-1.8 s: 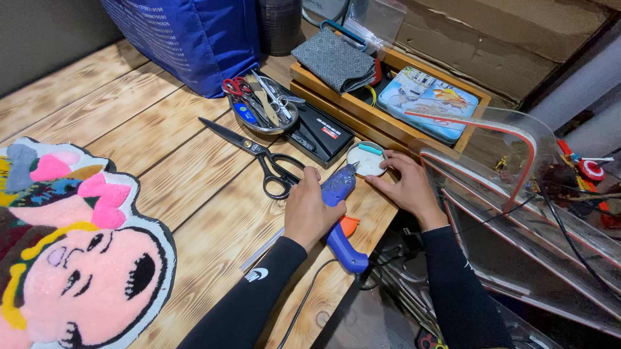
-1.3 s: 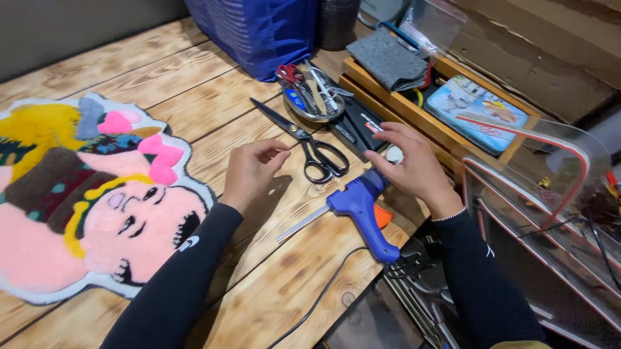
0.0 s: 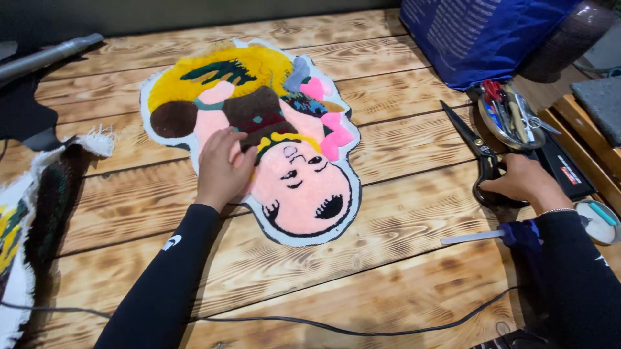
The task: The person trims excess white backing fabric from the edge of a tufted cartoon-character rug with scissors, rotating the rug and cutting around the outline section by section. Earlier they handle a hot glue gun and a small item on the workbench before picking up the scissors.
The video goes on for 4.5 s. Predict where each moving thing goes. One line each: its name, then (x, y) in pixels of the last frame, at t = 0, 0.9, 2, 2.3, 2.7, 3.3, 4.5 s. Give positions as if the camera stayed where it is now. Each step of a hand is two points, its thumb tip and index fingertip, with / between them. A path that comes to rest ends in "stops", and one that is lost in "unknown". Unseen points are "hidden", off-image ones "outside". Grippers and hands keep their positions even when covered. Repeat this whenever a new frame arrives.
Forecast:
tufted cartoon-character rug: (257, 131) (209, 123) (180, 167) (161, 170) (148, 184) (149, 178) (151, 166)
large black scissors: (482, 151) (302, 134) (243, 155) (239, 145) (252, 163) (291, 179) (320, 217)
left hand: (258, 157)/(248, 140) (212, 197)/(184, 192) (122, 192)/(128, 195) (130, 201)/(140, 200) (156, 223)/(157, 212) (218, 223)/(206, 211) (232, 214)/(219, 200)
right hand: (482, 186)/(505, 169) (297, 186)/(307, 165) (251, 200)/(264, 170) (246, 183)/(259, 155) (287, 193)/(277, 163) (314, 213)/(314, 184) (333, 254)/(337, 238)

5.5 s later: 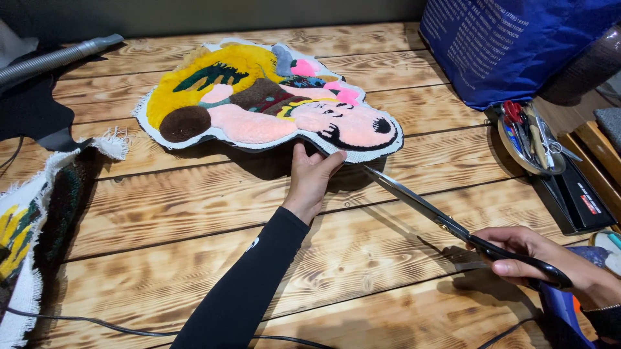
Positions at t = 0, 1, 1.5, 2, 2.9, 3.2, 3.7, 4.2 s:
large black scissors: (450, 225) (443, 210) stops
right hand: (485, 267)/(471, 241) (468, 250)/(459, 227) (474, 255)/(460, 227) (470, 254)/(461, 226) (472, 249)/(459, 229) (471, 249)/(458, 228) (477, 251)/(467, 236) (473, 249)/(458, 231)

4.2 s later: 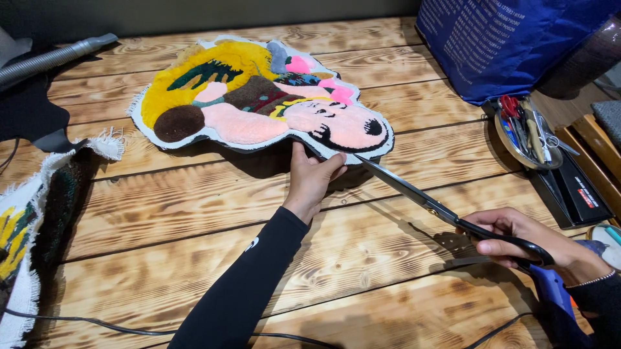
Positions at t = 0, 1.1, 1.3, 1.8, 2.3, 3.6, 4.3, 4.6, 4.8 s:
left hand: (344, 155)/(321, 135) (345, 154)/(323, 132) (346, 154)/(323, 130) (348, 153)/(326, 134) (349, 154)/(326, 131) (347, 153)/(324, 126) (350, 145)/(326, 114) stops
right hand: (471, 248)/(456, 230) (479, 248)/(456, 246) (480, 252)/(459, 246) (468, 254)/(454, 233) (470, 255)/(451, 234) (466, 251)/(450, 227) (461, 250)/(447, 224) stops

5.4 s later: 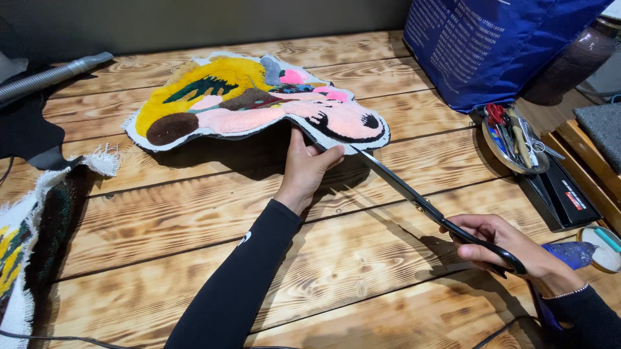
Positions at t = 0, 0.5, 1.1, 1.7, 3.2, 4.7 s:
large black scissors: (427, 208) (427, 209) (425, 203) (427, 194) (442, 166) (443, 161)
left hand: (341, 149)/(317, 116) (341, 146)/(317, 113) (341, 145)/(318, 113) (341, 144)/(317, 109) (339, 138)/(316, 123) (331, 131)/(310, 107)
right hand: (457, 254)/(441, 229) (457, 252)/(439, 227) (446, 247)/(435, 222) (451, 242)/(446, 214) (470, 206)/(463, 178) (485, 204)/(469, 171)

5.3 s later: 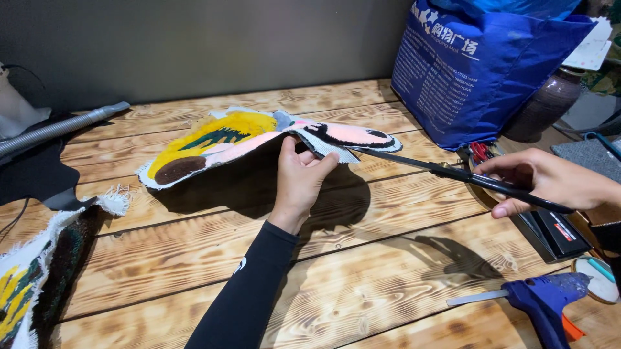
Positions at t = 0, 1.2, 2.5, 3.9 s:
large black scissors: (448, 172) (449, 182) (446, 182) (451, 190)
right hand: (485, 215)/(476, 179) (483, 225)/(478, 190) (482, 229)/(470, 192) (485, 236)/(472, 197)

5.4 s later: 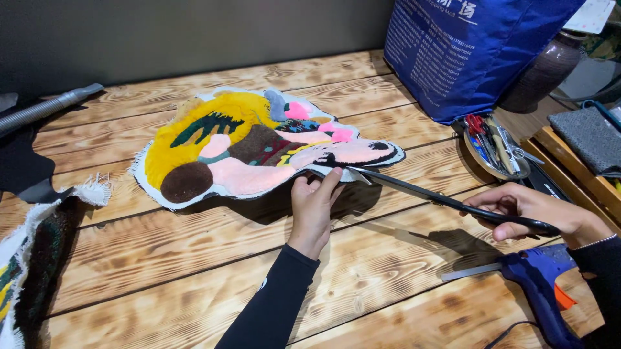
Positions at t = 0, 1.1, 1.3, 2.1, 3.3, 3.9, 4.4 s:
large black scissors: (442, 199) (465, 188) (463, 187) (455, 187) (458, 183) (463, 187) (465, 189)
left hand: (335, 171)/(326, 167) (345, 167)/(329, 154) (344, 167)/(329, 155) (345, 167)/(329, 154) (346, 166)/(346, 155) (344, 168)/(350, 158) (345, 170)/(352, 162)
right hand: (488, 238)/(462, 208) (513, 233)/(490, 194) (510, 228)/(491, 193) (495, 226)/(484, 196) (494, 221)/(484, 188) (503, 226)/(492, 194) (513, 227)/(493, 197)

